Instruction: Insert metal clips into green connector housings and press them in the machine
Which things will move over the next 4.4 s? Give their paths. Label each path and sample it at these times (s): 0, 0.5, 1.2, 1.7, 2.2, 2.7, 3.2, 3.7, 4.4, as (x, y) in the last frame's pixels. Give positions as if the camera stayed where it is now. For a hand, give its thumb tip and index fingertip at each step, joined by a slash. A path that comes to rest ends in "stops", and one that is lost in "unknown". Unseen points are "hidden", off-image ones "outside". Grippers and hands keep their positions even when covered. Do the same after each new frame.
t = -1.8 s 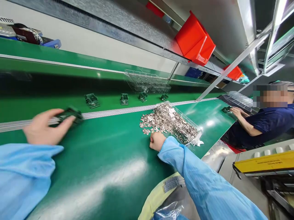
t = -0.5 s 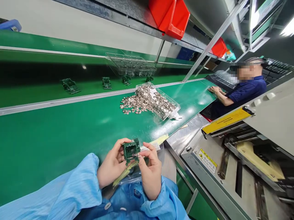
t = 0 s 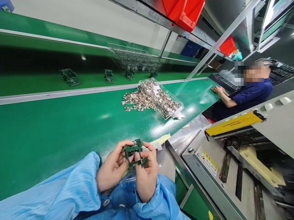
green connector housing: (135, 153) (132, 155) (139, 166) (161, 139) (158, 140) (158, 141) (156, 138) (146, 149) (149, 153)
left hand: (132, 157)/(133, 146) (130, 155)/(132, 147) (138, 166)/(139, 155) (164, 142)/(160, 133) (162, 142)/(159, 134) (161, 142)/(158, 134) (159, 143)/(154, 133) (146, 150)/(145, 140) (144, 154)/(147, 144)
right hand: (137, 154)/(134, 158) (135, 155)/(140, 156) (146, 166)/(150, 166) (160, 148)/(155, 154) (158, 150)/(152, 155) (154, 152)/(149, 158) (152, 158)/(150, 161) (157, 156)/(154, 156) (150, 151)/(152, 155)

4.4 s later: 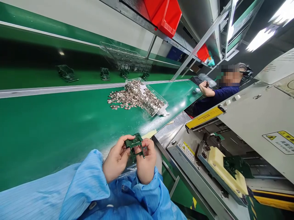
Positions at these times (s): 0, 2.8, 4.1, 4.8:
green connector housing: (231, 166) (42, 82) (51, 71) (51, 71)
green connector housing: hidden hidden outside (75, 126)
left hand: (131, 148)/(133, 139) (56, 78)/(39, 71) outside (72, 139)/(67, 108)
right hand: (136, 144)/(138, 148) (161, 134)/(160, 132) (117, 124)/(121, 128) (106, 191)/(99, 177)

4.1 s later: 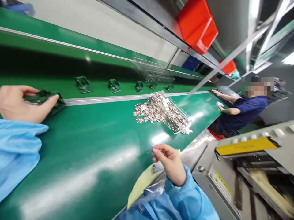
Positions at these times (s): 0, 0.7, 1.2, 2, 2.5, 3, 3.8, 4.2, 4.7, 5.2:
green connector housing: (47, 101) (108, 141) (129, 151) (149, 167) (148, 169) (150, 170) (157, 186) (176, 165) (175, 157) (174, 156)
small metal clip: hidden outside (153, 193) (160, 175) hidden hidden hidden hidden hidden hidden
left hand: (60, 99)/(42, 91) (105, 155)/(104, 123) (139, 162)/(128, 147) (152, 180)/(146, 158) (152, 182)/(147, 161) (150, 176)/(149, 162) (156, 191)/(155, 176) (178, 171)/(173, 156) (178, 162)/(175, 150) (175, 160)/(175, 150)
right hand: (153, 149)/(153, 151) outside/(134, 212) (156, 193)/(151, 192) (163, 175)/(161, 177) (154, 172)/(153, 175) (155, 173)/(155, 171) (163, 187)/(166, 193) (175, 176)/(167, 175) (172, 167)/(164, 172) (167, 172)/(160, 175)

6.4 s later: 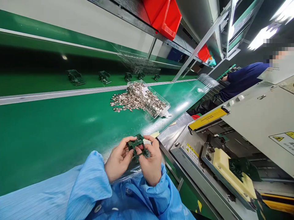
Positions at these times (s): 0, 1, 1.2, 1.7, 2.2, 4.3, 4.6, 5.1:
green connector housing: (237, 168) (237, 168) (237, 168) (237, 168) (243, 159) (29, 87) (31, 73) (41, 76)
green connector housing: (137, 147) (149, 157) (153, 160) (245, 202) (282, 192) hidden hidden hidden
left hand: (135, 150)/(136, 140) (140, 158)/(141, 148) (144, 157)/(143, 147) (212, 175)/(211, 157) (253, 173)/(249, 149) (41, 86)/(15, 78) (33, 74)/(8, 63) outside
right hand: (138, 147)/(137, 149) (143, 157)/(150, 148) (153, 168)/(153, 144) outside/(244, 189) (279, 199)/outside unknown

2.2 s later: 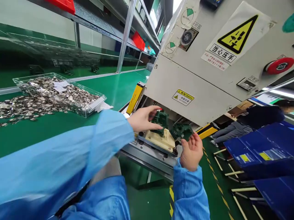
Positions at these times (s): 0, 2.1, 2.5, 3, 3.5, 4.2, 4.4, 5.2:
green connector housing: (160, 121) hidden hidden outside stops

